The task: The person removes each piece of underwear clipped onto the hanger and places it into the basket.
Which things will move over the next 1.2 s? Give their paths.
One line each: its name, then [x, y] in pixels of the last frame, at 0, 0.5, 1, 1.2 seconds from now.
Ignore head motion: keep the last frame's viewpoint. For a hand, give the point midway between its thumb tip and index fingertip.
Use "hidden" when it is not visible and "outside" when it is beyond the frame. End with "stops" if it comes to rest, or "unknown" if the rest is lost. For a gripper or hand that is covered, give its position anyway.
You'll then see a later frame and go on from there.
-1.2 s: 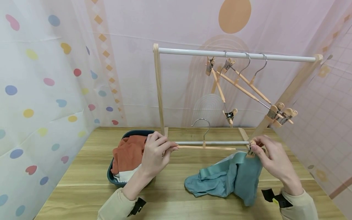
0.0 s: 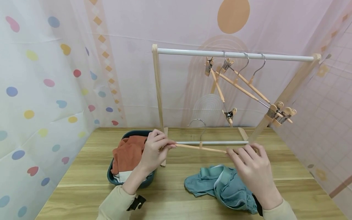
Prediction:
wooden clip hanger: [201, 147] [203, 141] [202, 118] hidden
left hand: [168, 144] [166, 131] [150, 108] [152, 107]
right hand: [219, 150] [223, 148] [226, 128] unknown

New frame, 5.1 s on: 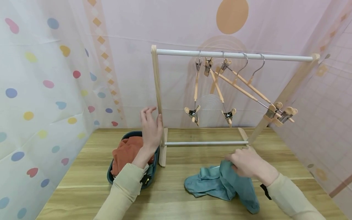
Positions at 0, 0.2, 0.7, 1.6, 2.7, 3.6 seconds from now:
teal boxer briefs: [227, 183] [228, 180] [227, 174] [223, 162] [201, 152] [173, 146]
left hand: [152, 111] [163, 120] [197, 160] [181, 161] [155, 135] [119, 113]
right hand: [222, 163] [225, 155] [231, 143] [242, 134] [235, 134] [212, 131]

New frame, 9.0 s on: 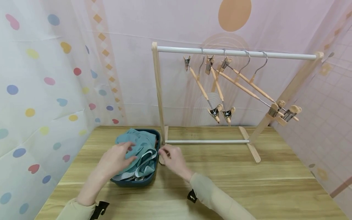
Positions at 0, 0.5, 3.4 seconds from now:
left hand: [130, 153] [137, 156] unknown

